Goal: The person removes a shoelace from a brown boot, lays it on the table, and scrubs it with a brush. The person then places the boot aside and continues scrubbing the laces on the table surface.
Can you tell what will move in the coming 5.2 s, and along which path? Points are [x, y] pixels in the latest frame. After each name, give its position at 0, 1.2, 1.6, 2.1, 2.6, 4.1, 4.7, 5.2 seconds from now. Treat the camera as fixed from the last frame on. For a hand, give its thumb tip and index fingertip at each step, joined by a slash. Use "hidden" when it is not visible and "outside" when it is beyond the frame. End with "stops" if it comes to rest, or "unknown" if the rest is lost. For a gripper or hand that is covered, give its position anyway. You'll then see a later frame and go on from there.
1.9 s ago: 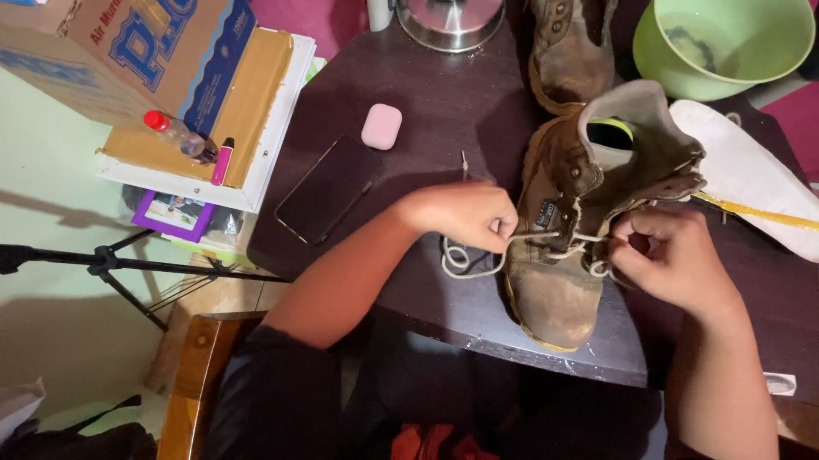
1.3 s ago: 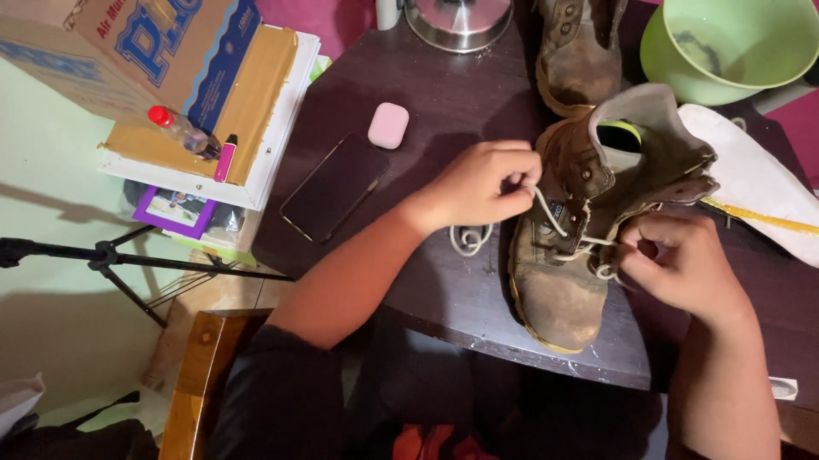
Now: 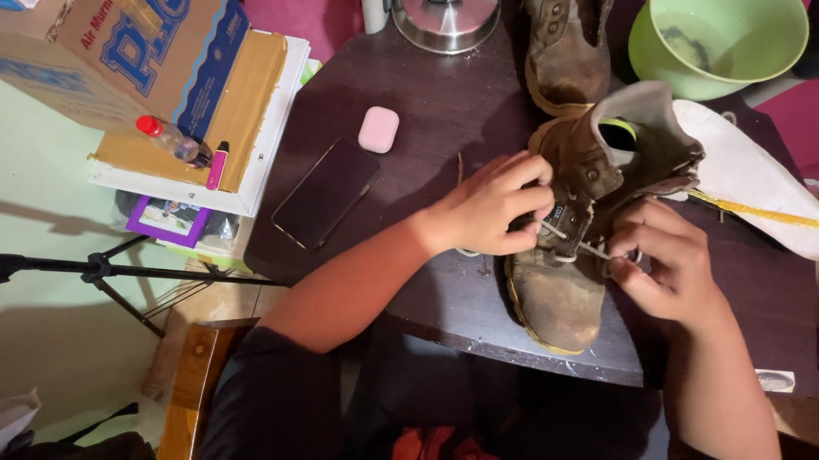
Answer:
brown leather boot: [586, 213] [595, 212] [585, 207] [586, 207] [600, 213] [597, 209] [589, 196] [596, 199]
beige shoelace: [569, 243] [572, 249] [574, 244] [557, 245] [617, 235] [627, 239] [606, 241] [607, 261]
left hand: [531, 220]/[532, 214] [561, 241]/[555, 231] [547, 223]/[534, 221] [545, 223]/[531, 220] [525, 226]/[527, 226] [566, 253]/[549, 219] [548, 220]/[567, 218] [581, 234]/[574, 230]
right hand: [614, 249]/[616, 266] [594, 248]/[603, 249] [618, 247]/[626, 266] [571, 238]/[585, 228] [739, 226]/[743, 228] [679, 241]/[676, 248] [770, 170]/[808, 176] [628, 223]/[629, 199]

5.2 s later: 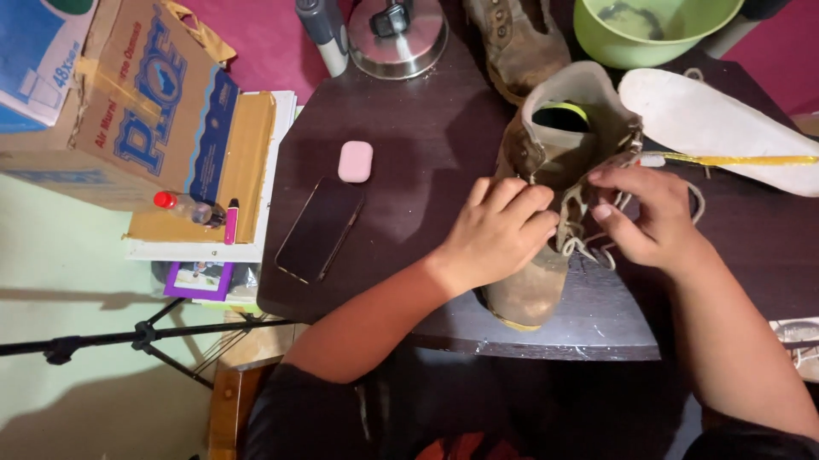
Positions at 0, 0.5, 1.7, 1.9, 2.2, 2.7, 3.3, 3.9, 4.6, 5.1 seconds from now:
beige shoelace: [589, 243] [585, 235] [588, 243] [596, 231] [616, 268] [594, 270] [591, 267] [586, 262] [606, 217] [583, 241]
left hand: [554, 222]/[547, 220] [532, 221]/[553, 212] [548, 215]/[533, 224] [544, 214]/[529, 223] [537, 210]/[525, 223] [554, 213]/[539, 220] [543, 221]/[545, 222] [543, 212]/[536, 223] [528, 222]/[534, 216] [552, 233]/[563, 222]
right hand: [600, 202]/[596, 180] [603, 201]/[604, 187] [614, 280]/[593, 275] [675, 238]/[657, 202] [739, 244]/[718, 234] [582, 212]/[572, 198] [580, 217]/[572, 200] [604, 256]/[599, 243] [642, 224]/[661, 243] [613, 201]/[606, 213]

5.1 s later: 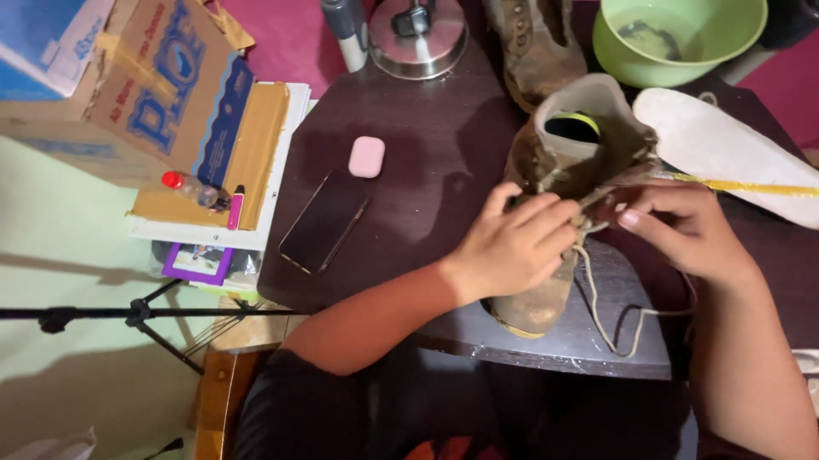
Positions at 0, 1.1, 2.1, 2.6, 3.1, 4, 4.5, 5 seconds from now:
beige shoelace: [589, 253] [597, 239] [592, 238] [592, 235] [589, 238] [582, 243] [574, 254] [576, 260]
left hand: [558, 243]/[570, 233] [575, 243]/[558, 218] [564, 239]/[556, 222] [543, 246]/[555, 214] [561, 242]/[544, 242] [550, 236]/[542, 237] [553, 252]/[541, 213] [534, 233]/[535, 232]
right hand: [622, 215]/[613, 228] [619, 237]/[670, 242] [619, 233]/[634, 231] [615, 231]/[619, 227] [617, 230]/[619, 221] [617, 226]/[616, 227] [597, 244]/[596, 228] [567, 245]/[584, 233]

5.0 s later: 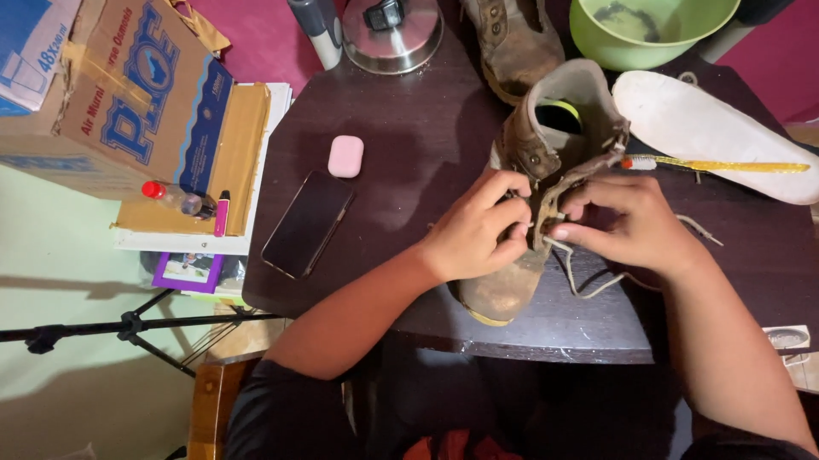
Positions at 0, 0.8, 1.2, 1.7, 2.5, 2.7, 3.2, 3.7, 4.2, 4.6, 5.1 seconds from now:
beige shoelace: [563, 250] [507, 240] [469, 207] [517, 241] [517, 244] [504, 240] [528, 243] [524, 244] [527, 247] [513, 242] [504, 250]
left hand: [521, 225]/[521, 224] [506, 238]/[506, 203] [429, 169]/[429, 151] [506, 238]/[510, 196] [486, 208]/[484, 173] [498, 216]/[494, 181] [488, 202]/[505, 201] [503, 194]/[500, 203] [508, 217]/[505, 212] [495, 274]/[482, 248] [505, 254]/[508, 234]
right hand: [554, 235]/[570, 222] [526, 254]/[531, 249] [516, 256]/[515, 242] [531, 270]/[547, 272] [539, 254]/[542, 259] [498, 261]/[511, 225] [568, 258]/[584, 269] [547, 246]/[558, 257] [547, 244]/[545, 253] [566, 228]/[558, 234] [584, 220]/[571, 229]

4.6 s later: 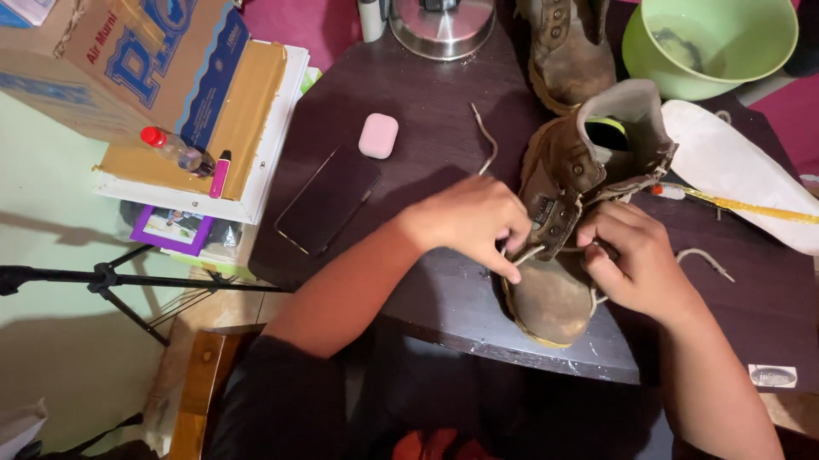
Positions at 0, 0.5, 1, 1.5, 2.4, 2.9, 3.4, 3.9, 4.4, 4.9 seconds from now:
beige shoelace: [537, 250] [529, 257] [590, 263] [547, 252] [578, 270] [576, 267] [589, 288] [597, 283] [593, 279] [568, 255]
left hand: [513, 280]/[504, 252] [535, 262]/[538, 242] [559, 266]/[526, 239] [544, 269]/[555, 226] [539, 264]/[553, 221] [533, 261]/[552, 219] [512, 236]/[519, 227] [526, 264]/[525, 262] [551, 255]/[558, 216] [537, 261]/[555, 217]
right hand: [594, 245]/[585, 250] [612, 240]/[598, 246] [639, 250]/[632, 257] [576, 256]/[583, 246] [604, 278]/[610, 290] [592, 270]/[610, 283] [575, 252]/[573, 250] [582, 247]/[579, 243] [607, 254]/[611, 269] [577, 255]/[579, 261]

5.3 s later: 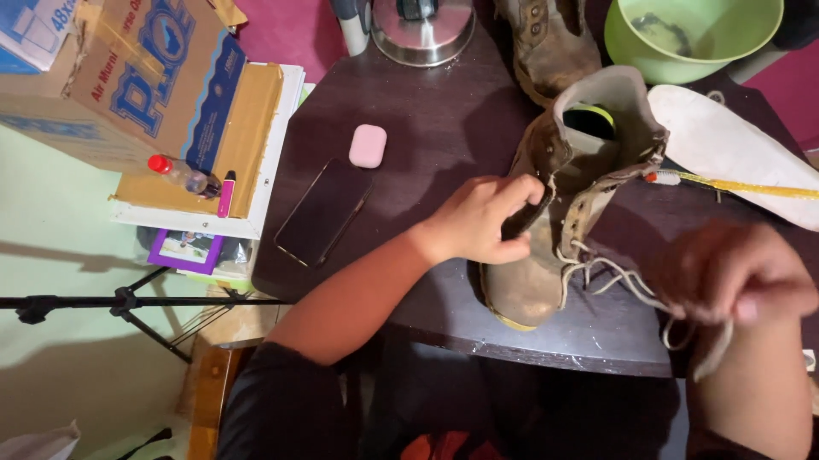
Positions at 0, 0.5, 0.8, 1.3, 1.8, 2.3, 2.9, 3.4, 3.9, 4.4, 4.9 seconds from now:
brown leather boot: [563, 195] [576, 192] [570, 199] [565, 214] [565, 214] [565, 214] [572, 202] stops
beige shoelace: [627, 279] [603, 281] [587, 254] [649, 311] [601, 314] [583, 259] [614, 256] [677, 316] [675, 324] [670, 308] [678, 277]
left hand: [521, 234]/[531, 203] [569, 272]/[578, 251] [565, 253]/[576, 243] [546, 312]/[543, 301] [535, 368]/[532, 366] [451, 299]/[471, 282] [563, 251]/[554, 253] [571, 245]/[567, 251] [585, 251]/[566, 228] [562, 249]/[567, 246] [557, 239]/[557, 243]
right hand: [737, 315]/[715, 323] [591, 267]/[597, 262] [584, 294]/[588, 293] [577, 292]/[601, 272] [535, 363]/[549, 342] [586, 293]/[602, 278] [622, 270]/[624, 275] [571, 260]/[597, 238] [576, 257]/[594, 240] stops

